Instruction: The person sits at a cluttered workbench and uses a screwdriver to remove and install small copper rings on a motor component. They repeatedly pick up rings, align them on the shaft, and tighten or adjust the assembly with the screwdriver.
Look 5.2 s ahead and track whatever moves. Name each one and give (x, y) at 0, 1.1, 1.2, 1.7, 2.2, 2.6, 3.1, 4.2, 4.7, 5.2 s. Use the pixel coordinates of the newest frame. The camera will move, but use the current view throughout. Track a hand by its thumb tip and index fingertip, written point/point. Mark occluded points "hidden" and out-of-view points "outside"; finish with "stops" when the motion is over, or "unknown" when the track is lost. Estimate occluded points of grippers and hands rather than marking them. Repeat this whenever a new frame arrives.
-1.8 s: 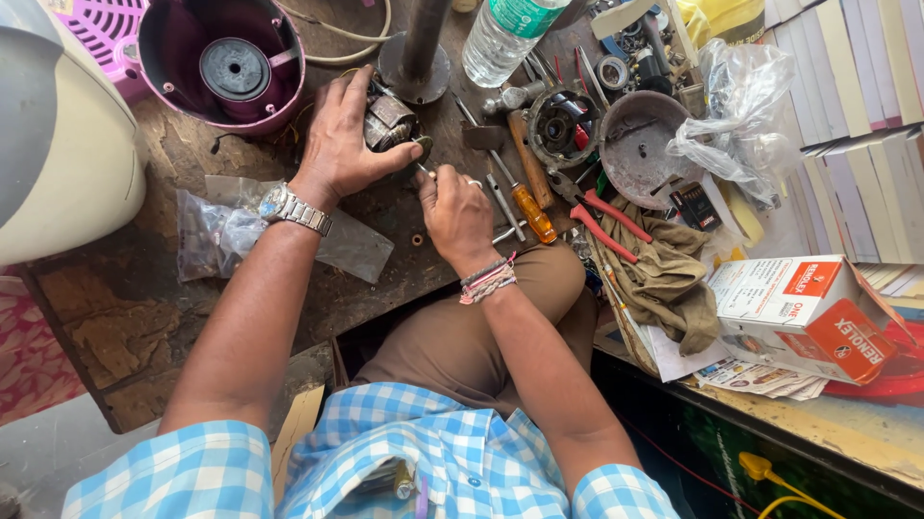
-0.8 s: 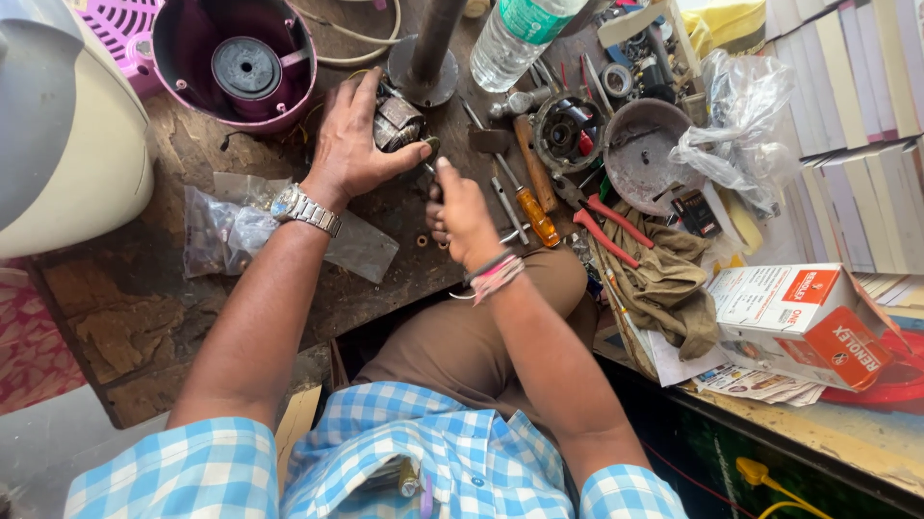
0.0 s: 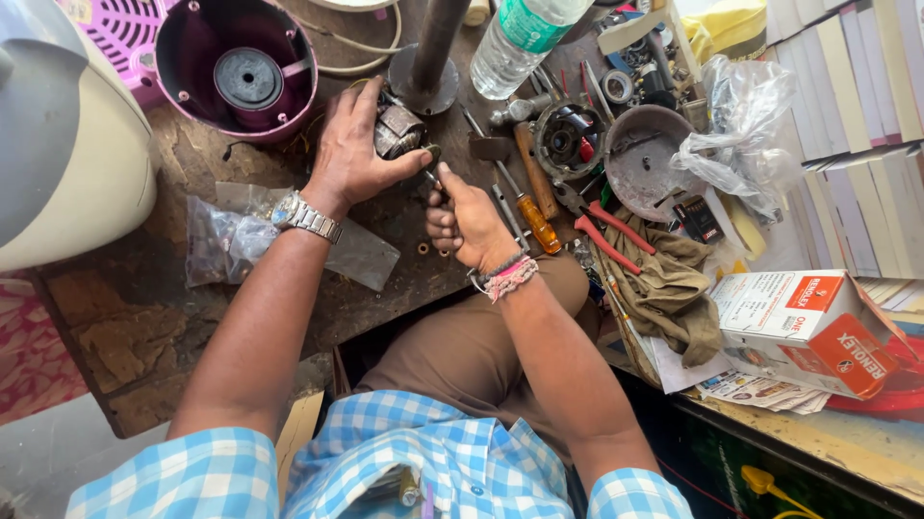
small copper ring: (439, 183) (424, 189) (435, 194) (462, 198) (490, 202) stops
small copper ring: hidden hidden hidden (474, 223) (474, 217) (452, 194) (441, 186) hidden hidden (438, 180)
right hand: (448, 162)/(436, 200) (407, 178)/(417, 203) (411, 195)/(434, 194) (489, 204)/(481, 195) (470, 225)/(474, 204) (449, 203)/(457, 184) (439, 194)/(445, 173) (504, 170)/(426, 166) (506, 171)/(428, 166) (441, 191)/(442, 168)

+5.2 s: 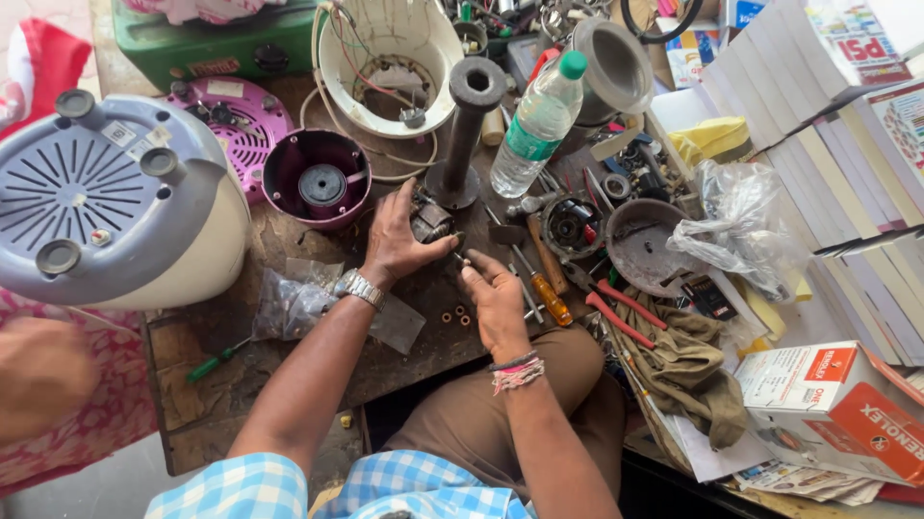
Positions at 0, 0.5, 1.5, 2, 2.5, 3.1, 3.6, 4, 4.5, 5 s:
motor armature with shaft: (430, 223) (420, 126) (441, 235) (433, 231) stops
small copper ring: (466, 262) (502, 186) (475, 273) (468, 269) (468, 268) (466, 269) (504, 294) (505, 291) hidden hidden
small copper ring: (446, 317) (446, 317) (446, 317) (446, 317) (446, 317) (446, 317) (446, 317) (446, 317) (486, 275) (477, 268)
left hand: (453, 241)/(409, 175) (468, 146)/(352, 46) (463, 254)/(418, 186) (454, 245)/(416, 188) stops
right hand: (468, 271)/(470, 253) (508, 219)/(534, 167) (466, 276)/(473, 256) (462, 278)/(474, 260) (455, 269)/(471, 268) (475, 249)/(462, 279) (494, 299)/(504, 287) (466, 324)/(471, 303) (481, 284)/(488, 271) (474, 279)/(484, 263)

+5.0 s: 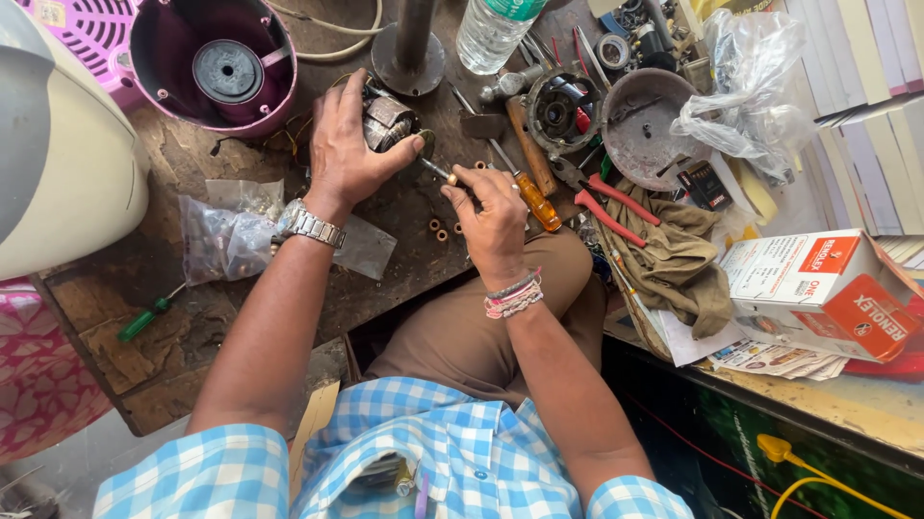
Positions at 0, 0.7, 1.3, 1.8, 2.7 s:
small copper ring: (452, 179) (471, 202) hidden hidden hidden
small copper ring: (442, 235) (442, 235) (459, 181) (438, 172) (436, 172)
right hand: (447, 188)/(458, 169) (471, 219)/(470, 199) (455, 191)/(461, 171) (439, 184)/(441, 161) (423, 177)/(447, 177)

